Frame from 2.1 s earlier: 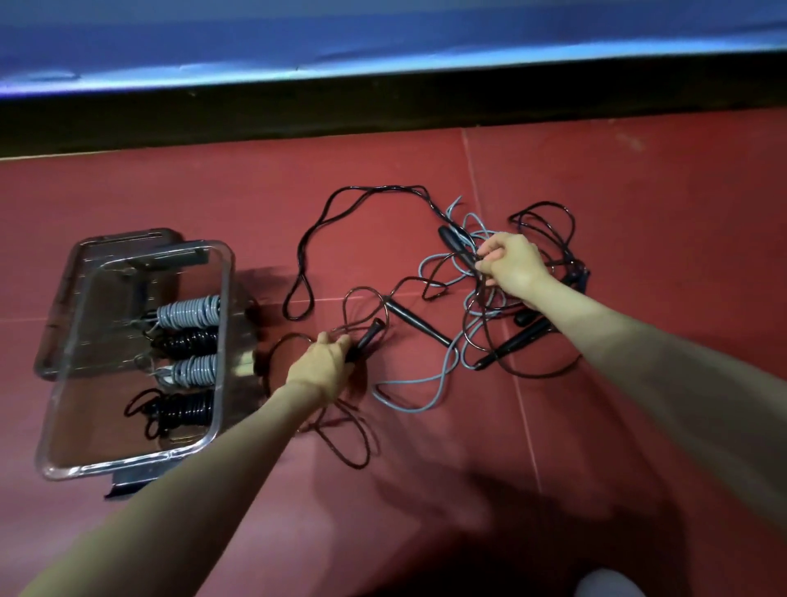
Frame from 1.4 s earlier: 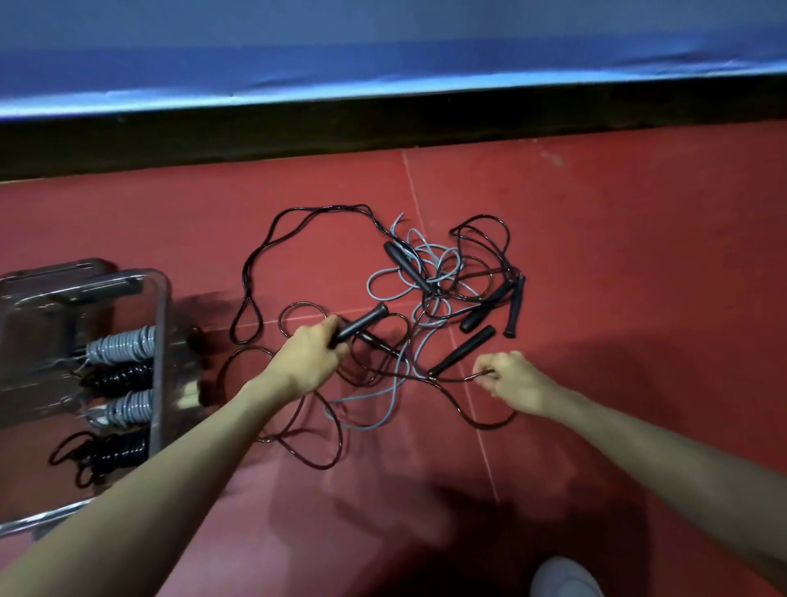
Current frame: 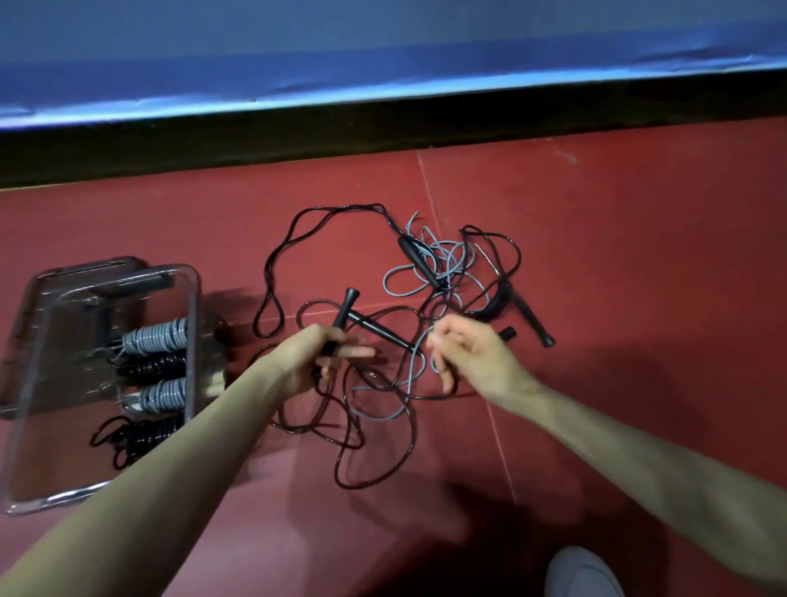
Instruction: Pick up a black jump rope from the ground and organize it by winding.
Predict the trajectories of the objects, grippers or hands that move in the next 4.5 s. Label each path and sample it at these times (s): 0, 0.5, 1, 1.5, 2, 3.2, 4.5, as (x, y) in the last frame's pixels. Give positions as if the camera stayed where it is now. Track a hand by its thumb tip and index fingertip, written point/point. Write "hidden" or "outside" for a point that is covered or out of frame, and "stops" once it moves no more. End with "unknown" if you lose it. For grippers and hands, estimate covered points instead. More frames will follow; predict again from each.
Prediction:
black jump rope: (357, 375) (375, 370) (367, 363) (364, 348) outside hidden hidden
left hand: (349, 342)/(364, 342) (394, 339)/(398, 346) (357, 345)/(358, 350) (349, 304)/(354, 310) outside unknown
right hand: (430, 338)/(434, 348) (398, 429)/(398, 429) (423, 334)/(406, 318) (424, 317)/(428, 330) outside unknown

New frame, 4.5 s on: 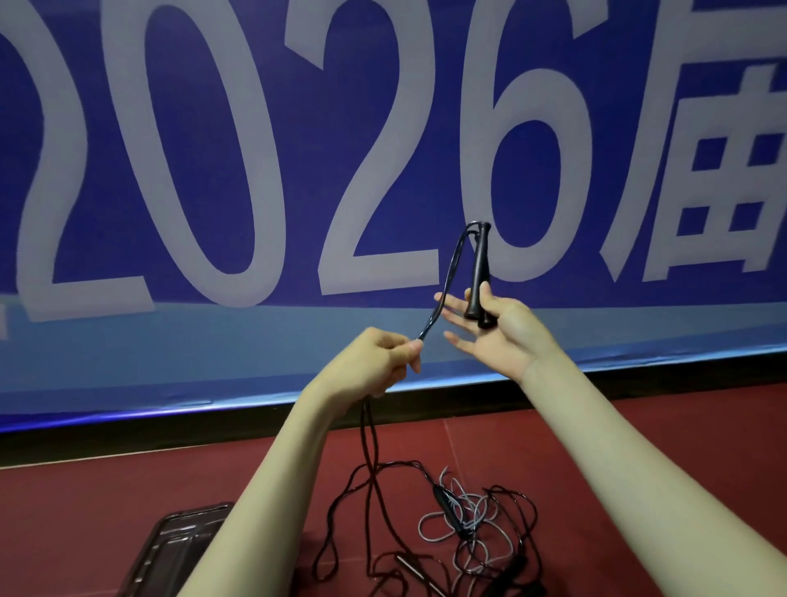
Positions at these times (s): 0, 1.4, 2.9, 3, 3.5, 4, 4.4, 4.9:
black jump rope: (473, 283) (415, 375) (424, 378) (420, 384) (425, 328) (461, 356) (419, 391) (393, 380)
left hand: (422, 339)/(416, 370) (406, 348)/(394, 365) (407, 338)/(396, 355) (396, 331)/(392, 348) (433, 349)/(427, 388) (473, 376)/(455, 385) (435, 370)/(416, 370) (405, 357)/(394, 378)
right hand: (472, 287)/(463, 296) (436, 375)/(423, 378) (439, 333)/(459, 349) (430, 337)/(450, 353) (458, 293)/(475, 313) (472, 320)/(489, 344) (437, 367)/(446, 378) (421, 355)/(427, 363)

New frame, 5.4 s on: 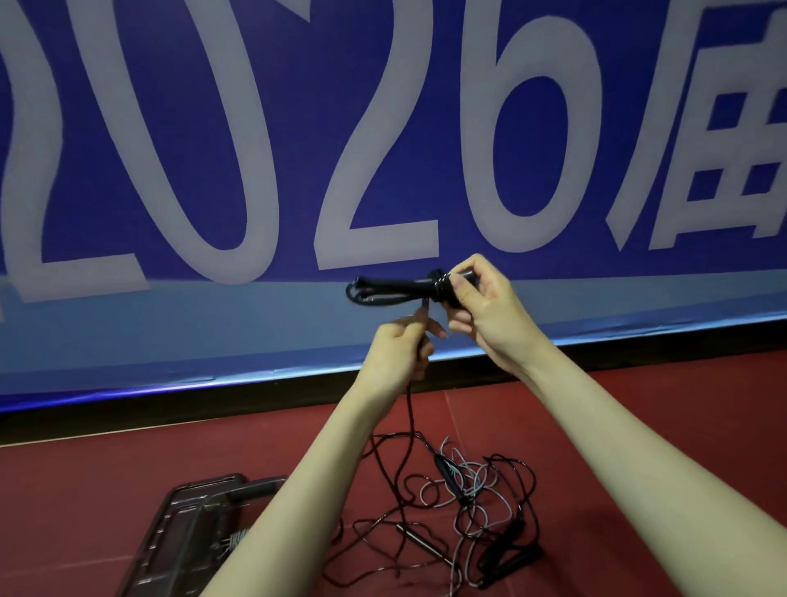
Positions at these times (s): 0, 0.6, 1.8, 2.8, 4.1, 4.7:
black jump rope: (416, 291) (454, 283) (424, 331) (423, 293) (438, 306) (479, 278)
left hand: (425, 305)/(441, 336) (457, 326)/(443, 335) (417, 304)/(407, 327) (423, 297)/(426, 308) (434, 295)/(426, 327) (468, 350)/(464, 388)
right hand: (451, 277)/(454, 288) (485, 274)/(486, 280) (443, 300)/(450, 315) (470, 255)/(472, 281) (460, 271)/(477, 294) (488, 303)/(489, 301)

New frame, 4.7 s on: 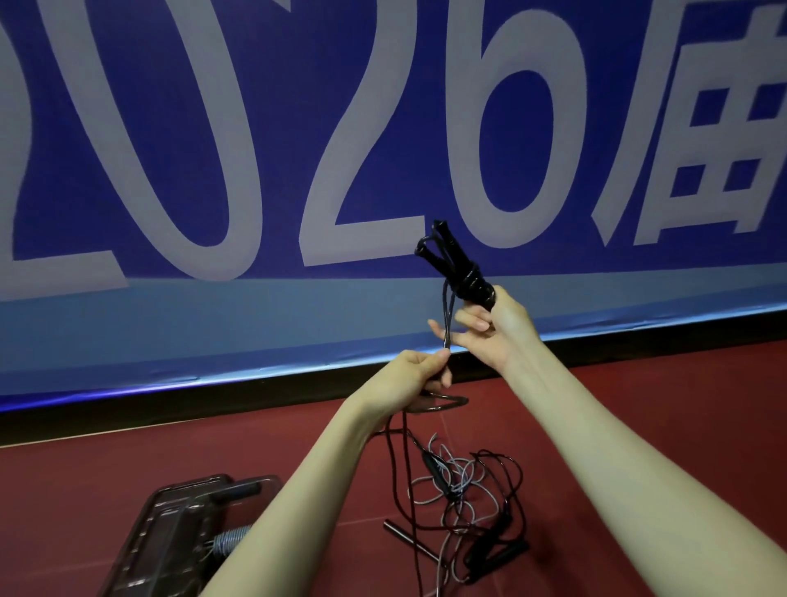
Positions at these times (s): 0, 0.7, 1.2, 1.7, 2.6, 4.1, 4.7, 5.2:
black jump rope: (461, 273) (457, 287) (490, 272) (498, 277) (458, 297) (424, 283) (404, 288) (386, 306)
left hand: (451, 346)/(446, 385) (377, 379)/(382, 390) (350, 403)/(357, 401) (462, 354)/(480, 372) (436, 357)/(437, 362) (411, 300)/(418, 306) (372, 266)/(383, 283) (368, 282)/(368, 313)
right hand: (471, 299)/(471, 297) (484, 308)/(488, 307) (508, 301)/(509, 299) (515, 304)/(515, 303) (500, 306)/(491, 309) (467, 253)/(468, 275) (443, 264)/(441, 294) (425, 274)/(439, 315)

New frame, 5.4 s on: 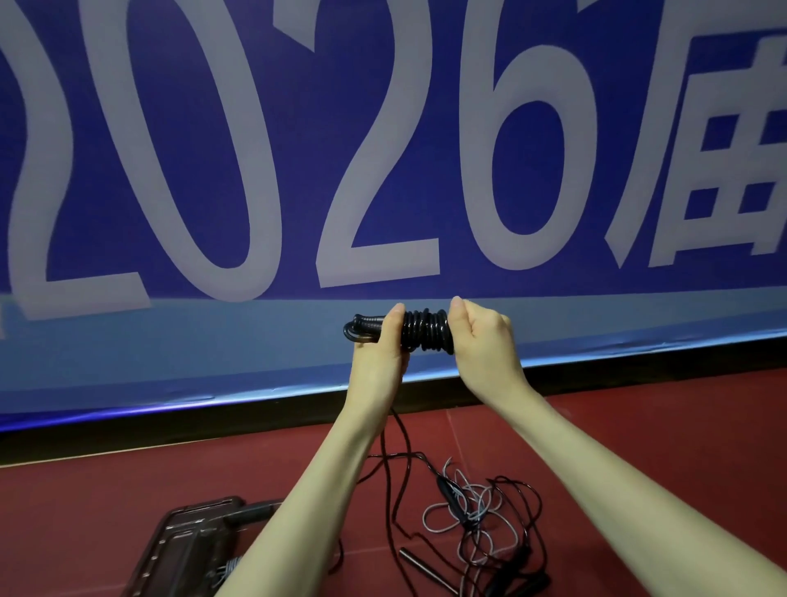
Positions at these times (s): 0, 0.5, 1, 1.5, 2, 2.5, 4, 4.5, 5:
black jump rope: (416, 330) (444, 308) (455, 345) (443, 356) (447, 316) (487, 305) (453, 338) (437, 335) (451, 305)
left hand: (401, 307)/(405, 346) (432, 294)/(455, 346) (430, 346)/(421, 353) (423, 347)/(408, 367) (425, 303)/(427, 348) (459, 348)/(446, 347) (431, 344)/(416, 352) (411, 311)/(426, 350) (421, 295)/(426, 315)
right hand: (456, 297)/(468, 338) (489, 274)/(490, 308) (473, 301)/(500, 328) (448, 311)/(478, 341) (473, 282)/(479, 309) (537, 283)/(544, 311) (471, 298)/(493, 322) (463, 276)/(483, 313) (495, 269)/(497, 301)

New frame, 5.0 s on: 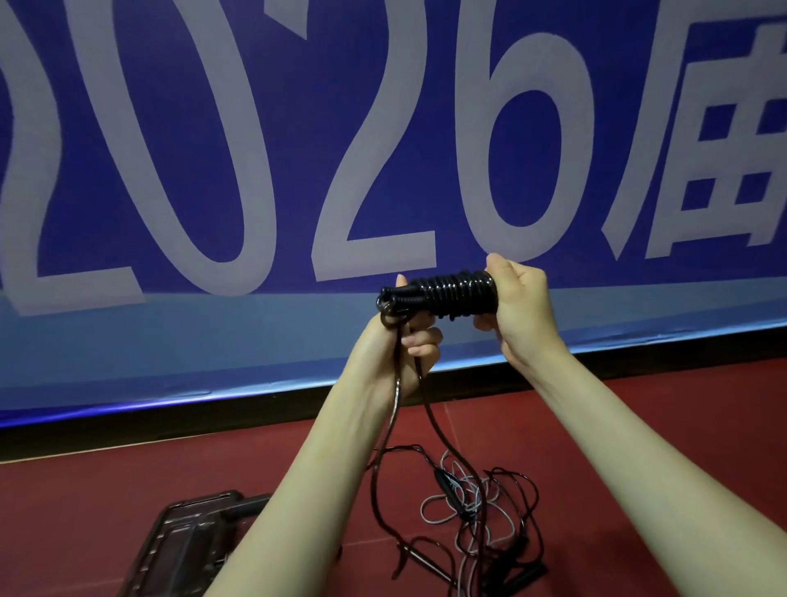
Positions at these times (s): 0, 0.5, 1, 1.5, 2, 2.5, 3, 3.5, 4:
black jump rope: (446, 295) (480, 277) (471, 306) (463, 315) (458, 331) (457, 341) (445, 294) (472, 299) (473, 323)
left hand: (416, 286)/(420, 306) (457, 313)/(442, 339) (449, 315)/(436, 315) (434, 328)/(427, 313) (425, 340)/(429, 330) (424, 343)/(422, 367) (407, 308)/(424, 316) (421, 343)/(431, 345) (456, 344)/(441, 348)
right hand: (490, 259)/(492, 291) (532, 267)/(526, 283) (514, 257)/(524, 298) (486, 263)/(507, 294) (479, 278)/(503, 305) (469, 281)/(492, 319) (480, 277)/(488, 293) (525, 267)/(533, 296) (498, 265)/(522, 302)

